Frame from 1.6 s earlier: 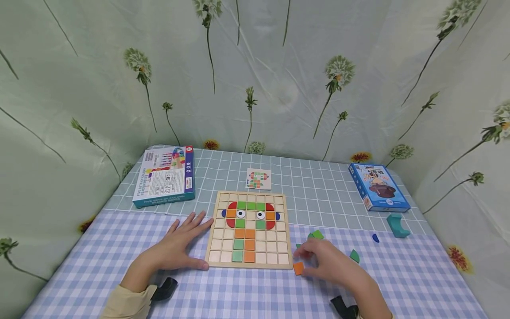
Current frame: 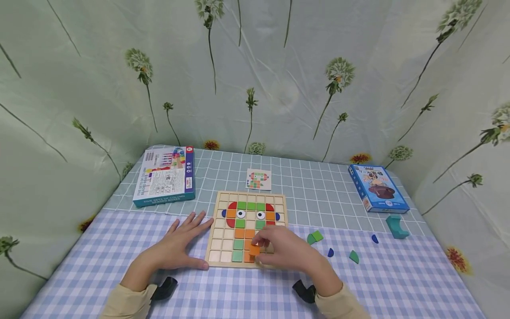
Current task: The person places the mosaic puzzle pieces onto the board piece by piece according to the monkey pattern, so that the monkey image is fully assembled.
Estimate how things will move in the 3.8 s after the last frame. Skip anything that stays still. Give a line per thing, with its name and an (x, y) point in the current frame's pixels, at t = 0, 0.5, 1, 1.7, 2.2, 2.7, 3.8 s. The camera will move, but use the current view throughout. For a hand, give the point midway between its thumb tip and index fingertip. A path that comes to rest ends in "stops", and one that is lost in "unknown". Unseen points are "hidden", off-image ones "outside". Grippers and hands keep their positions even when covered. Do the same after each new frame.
orange square tile: (255, 250) (232, 253) (226, 256) stops
right hand: (252, 255) (229, 256) (223, 260) (224, 264) (256, 245) (300, 237) (316, 240)

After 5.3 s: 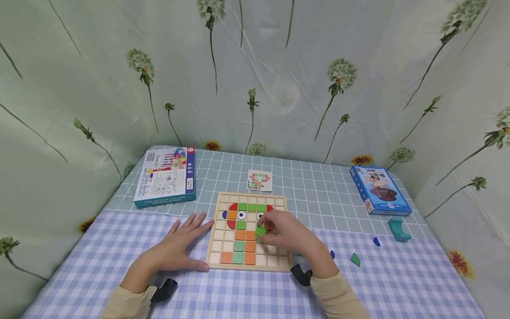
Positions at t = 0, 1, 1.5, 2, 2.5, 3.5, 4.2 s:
green square tile: (261, 230) (233, 245) (228, 246) stops
right hand: (257, 236) (229, 249) (224, 250) (224, 251) (242, 244) (307, 244) (307, 246)

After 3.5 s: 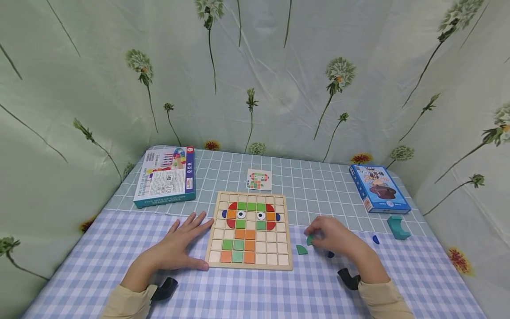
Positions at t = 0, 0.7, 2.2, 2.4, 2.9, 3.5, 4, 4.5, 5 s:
teal quarter-circle tile: (310, 239) (310, 240) (252, 230) (240, 233) (229, 234) stops
right hand: (307, 243) (307, 245) (250, 234) (238, 237) (226, 237) (225, 237) (225, 238) (226, 239) (259, 239)

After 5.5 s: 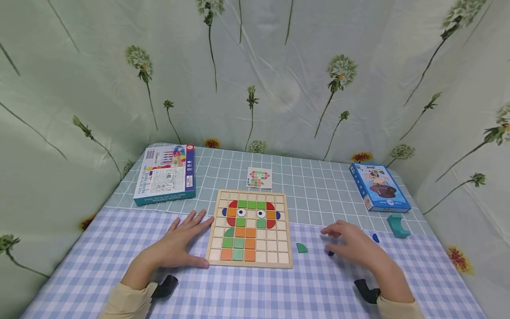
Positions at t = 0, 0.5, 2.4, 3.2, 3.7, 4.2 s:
teal quarter-circle tile: (354, 255) (354, 253) (274, 242) (260, 243) stops
right hand: (320, 244) (347, 252) (270, 245) (255, 247) stops

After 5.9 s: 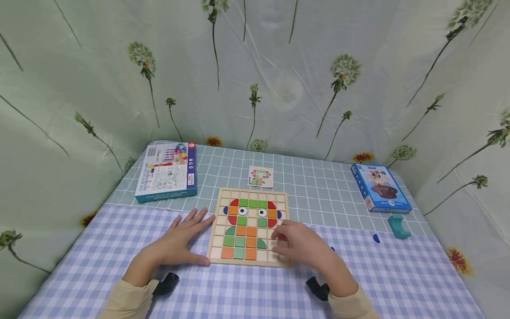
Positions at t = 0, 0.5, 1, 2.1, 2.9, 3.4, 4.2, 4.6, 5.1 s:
teal quarter-circle tile: (303, 247) (303, 247) (303, 246) (304, 245) (282, 238) (249, 238) (217, 251) stops
right hand: (270, 249) (299, 254) (300, 253) (299, 251) (280, 243) (247, 243) (215, 255) stops

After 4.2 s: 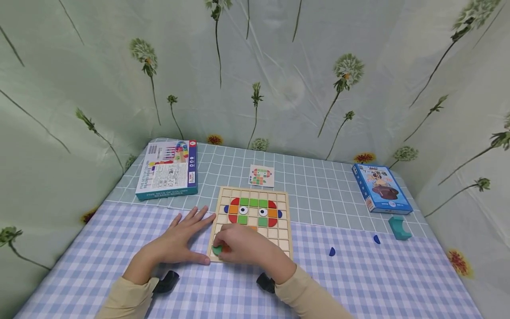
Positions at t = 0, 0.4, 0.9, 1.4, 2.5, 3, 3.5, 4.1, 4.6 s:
dark blue semicircle tile: (332, 252) (332, 252) (332, 252) (332, 252) (332, 252) (332, 252) (334, 247) (316, 240) (279, 234)
right hand: (216, 254) (215, 255) (214, 255) (214, 256) (311, 245) (328, 250) (329, 252) (310, 246) (273, 238)

